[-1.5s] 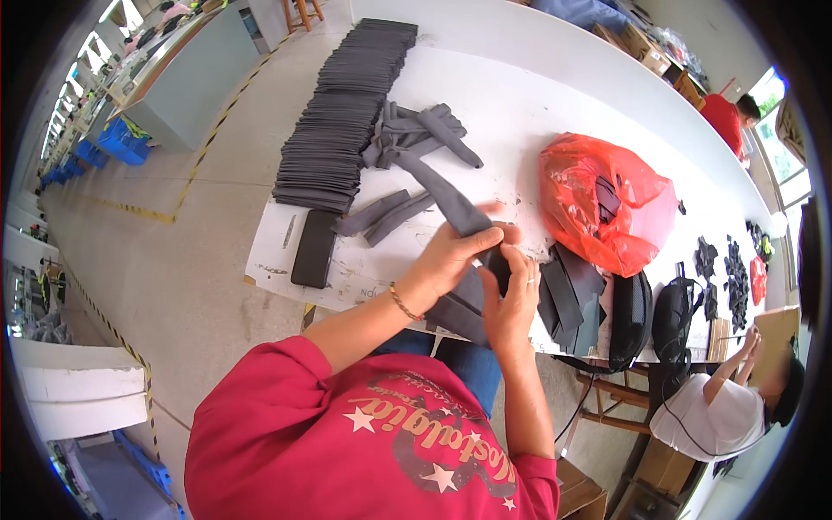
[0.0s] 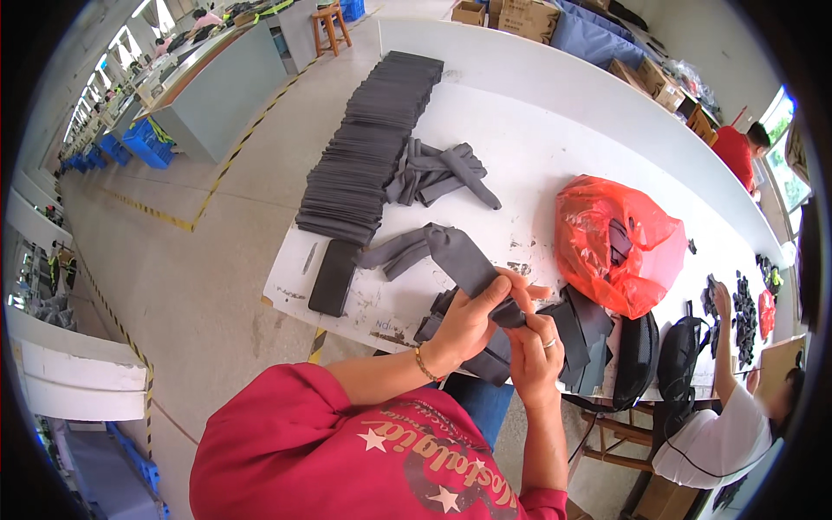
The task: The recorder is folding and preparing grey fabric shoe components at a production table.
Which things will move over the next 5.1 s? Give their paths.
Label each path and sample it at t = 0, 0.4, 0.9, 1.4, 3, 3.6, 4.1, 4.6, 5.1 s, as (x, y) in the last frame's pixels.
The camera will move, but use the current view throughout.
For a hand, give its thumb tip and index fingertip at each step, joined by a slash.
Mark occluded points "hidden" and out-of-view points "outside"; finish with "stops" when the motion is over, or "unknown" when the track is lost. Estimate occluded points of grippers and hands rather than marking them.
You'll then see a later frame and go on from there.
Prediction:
grey fabric sleeve: (469, 268) (467, 265) (470, 261) (471, 259) (494, 319) (488, 328) (493, 336) (498, 336) (483, 323)
grey fabric sleeve: (411, 257) (411, 257) (411, 257) (411, 257) (411, 257) (411, 257) (411, 257) (411, 257) (439, 248)
left hand: (501, 279)/(521, 284) (501, 280)/(521, 287) (498, 273)/(520, 278) (474, 244)/(499, 242) (464, 272)/(463, 272) (436, 258)/(433, 256) (477, 345)/(497, 320) (481, 329)/(498, 308) (414, 249)/(410, 244)
right hand: (512, 329)/(516, 328) (504, 329)/(509, 324) (506, 326)/(512, 325) (533, 317)/(539, 311) (546, 331)/(542, 335) (529, 352)/(532, 355) (536, 349)/(539, 348) (536, 344)/(542, 343) (563, 334)/(573, 330)

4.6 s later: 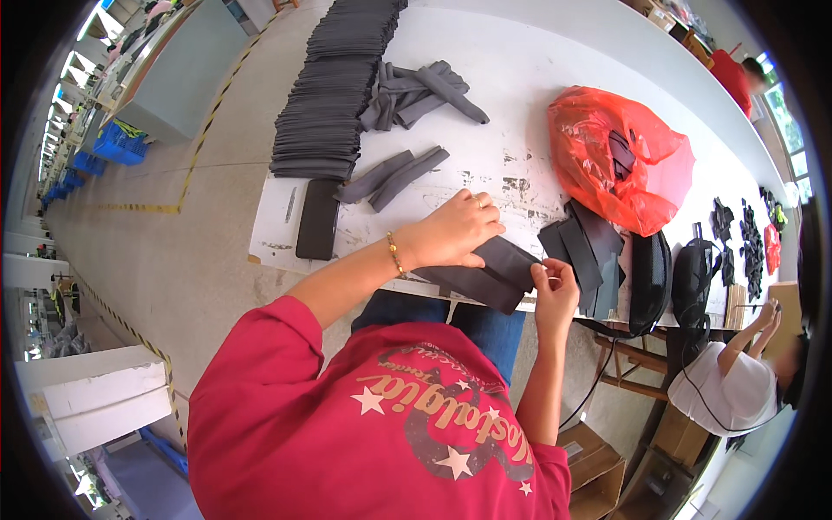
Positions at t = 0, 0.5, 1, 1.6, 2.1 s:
grey fabric sleeve: (498, 256) (478, 242) stops
grey fabric sleeve: (408, 177) (418, 167) (417, 174) (427, 147) (448, 133)
flat black insert strip: hidden (558, 243) (559, 241) (505, 240) (506, 239)
left hand: (480, 251)/(495, 226) (397, 175)/(392, 172) (412, 177)/(406, 172) (438, 146)/(439, 149) (449, 152)/(456, 145)
right hand: (542, 264)/(548, 262) (569, 251)/(579, 247) (567, 261)/(569, 254) (501, 258)/(516, 242) (506, 259)/(517, 223)

